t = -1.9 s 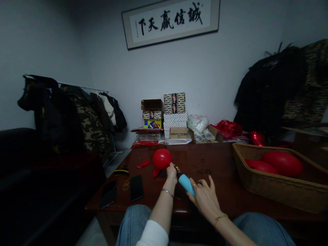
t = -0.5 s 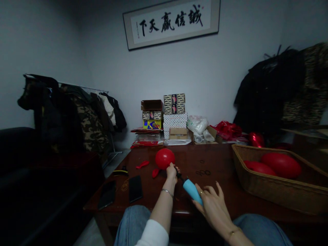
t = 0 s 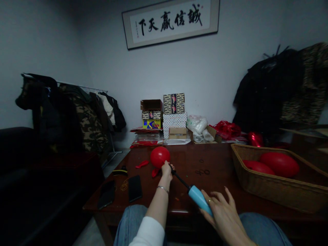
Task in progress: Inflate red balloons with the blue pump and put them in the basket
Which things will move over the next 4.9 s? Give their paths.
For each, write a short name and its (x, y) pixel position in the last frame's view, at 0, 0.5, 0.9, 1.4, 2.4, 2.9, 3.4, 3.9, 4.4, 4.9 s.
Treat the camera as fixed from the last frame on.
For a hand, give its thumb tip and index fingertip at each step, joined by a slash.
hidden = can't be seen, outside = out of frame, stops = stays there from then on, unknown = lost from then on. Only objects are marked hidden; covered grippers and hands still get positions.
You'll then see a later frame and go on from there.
blue hand pump: (197, 195) (185, 183) (196, 195) (195, 192) (199, 197) (187, 183) (197, 196) (196, 194) (188, 187) (202, 202)
left hand: (167, 159)/(169, 163) (172, 162)/(174, 164) (169, 160)/(170, 162) (171, 161)/(173, 163) (168, 160)/(169, 162) (174, 162)/(176, 164) unknown
right hand: (203, 206)/(200, 191) (188, 189)/(189, 178) (203, 208)/(201, 192) (201, 201)/(199, 187) (207, 210)/(204, 194) (190, 190)/(192, 179) (204, 208)/(202, 192) (202, 206)/(200, 191) (193, 195)/(193, 183) (211, 218)/(208, 199)

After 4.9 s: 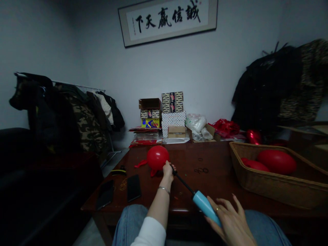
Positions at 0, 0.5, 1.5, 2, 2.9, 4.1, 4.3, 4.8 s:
blue hand pump: (201, 201) (188, 185) (195, 195) (186, 186) (191, 190) (192, 193) (186, 184) (192, 194)
left hand: (167, 159)/(170, 163) (172, 163)/(176, 166) (167, 162)/(170, 164) (172, 164)/(174, 166) (170, 162)/(173, 165) (169, 163)/(171, 165) (171, 163)/(174, 166) (167, 160)/(169, 164)
right hand: (209, 217)/(206, 198) (193, 193)/(193, 182) (201, 207)/(200, 191) (191, 195)/(192, 182) (196, 200)/(196, 186) (197, 203)/(196, 188) (190, 193)/(190, 181) (198, 206)/(196, 190)

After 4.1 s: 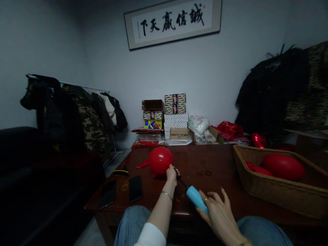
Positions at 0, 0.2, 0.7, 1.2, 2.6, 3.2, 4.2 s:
red balloon: (161, 161) (163, 158) (158, 159) (160, 159) (166, 157) (163, 157) (167, 157)
blue hand pump: (194, 195) (188, 187) (194, 197) (197, 199) (193, 189) (196, 198) (192, 188)
right hand: (200, 206)/(199, 191) (192, 196)/(193, 183) (201, 209)/(198, 193) (204, 212)/(202, 196) (198, 198)/(198, 186) (202, 212)/(202, 196) (197, 197)/(198, 185)

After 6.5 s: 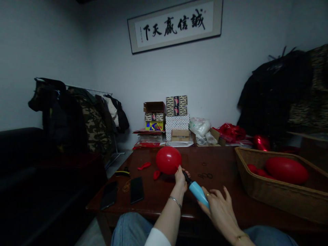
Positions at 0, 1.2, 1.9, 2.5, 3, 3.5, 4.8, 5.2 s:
red balloon: (169, 160) (162, 158) (164, 159) (165, 159) (169, 161) (163, 155) (164, 154) (168, 156)
blue hand pump: (197, 191) (197, 195) (195, 193) (198, 195) (195, 191) (207, 204) (201, 195) (191, 183)
left hand: (179, 164)/(183, 170) (171, 161)/(176, 166) (174, 161)/(178, 168) (175, 161)/(179, 168) (177, 162)/(180, 167) (175, 162)/(178, 166) (174, 159)/(177, 163) (179, 160)/(182, 165)
right hand: (203, 200)/(203, 188) (203, 206)/(202, 192) (201, 203)/(200, 190) (204, 205)/(203, 191) (200, 201)/(201, 188) (215, 219)/(213, 202) (208, 206)/(207, 192) (196, 189)/(197, 179)

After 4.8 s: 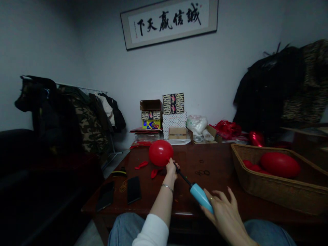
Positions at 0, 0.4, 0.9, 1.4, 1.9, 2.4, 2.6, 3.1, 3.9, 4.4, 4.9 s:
blue hand pump: (198, 193) (188, 181) (202, 197) (195, 187) (195, 189) (202, 196) (193, 186) (196, 190) (193, 185) (202, 198) (198, 190)
left hand: (171, 158)/(174, 161) (176, 159)/(179, 163) (172, 157)/(174, 160) (175, 159)/(178, 164) stops
right hand: (205, 204)/(203, 190) (193, 188)/(194, 178) (209, 212)/(208, 194) (200, 195)/(199, 184) (202, 201)/(201, 187) (209, 209)/(209, 193) (198, 194)/(198, 182) (202, 201)/(202, 187) (198, 193)/(198, 182) (210, 212)/(208, 196) (204, 200)/(203, 187)

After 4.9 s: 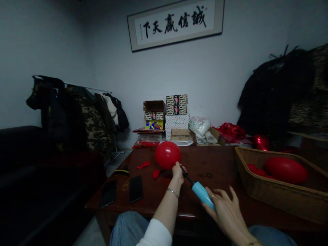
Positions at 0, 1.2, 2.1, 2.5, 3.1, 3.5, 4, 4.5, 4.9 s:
blue hand pump: (200, 191) (197, 188) (208, 201) (192, 184) (205, 200) (196, 190) (194, 192) (205, 200) (194, 186)
right hand: (206, 202)/(205, 189) (203, 197)/(202, 184) (215, 216)/(214, 199) (197, 192)/(198, 181) (213, 216)/(212, 199) (202, 198)/(201, 186) (200, 203)/(200, 189) (212, 214)/(211, 198) (199, 193)/(199, 183)

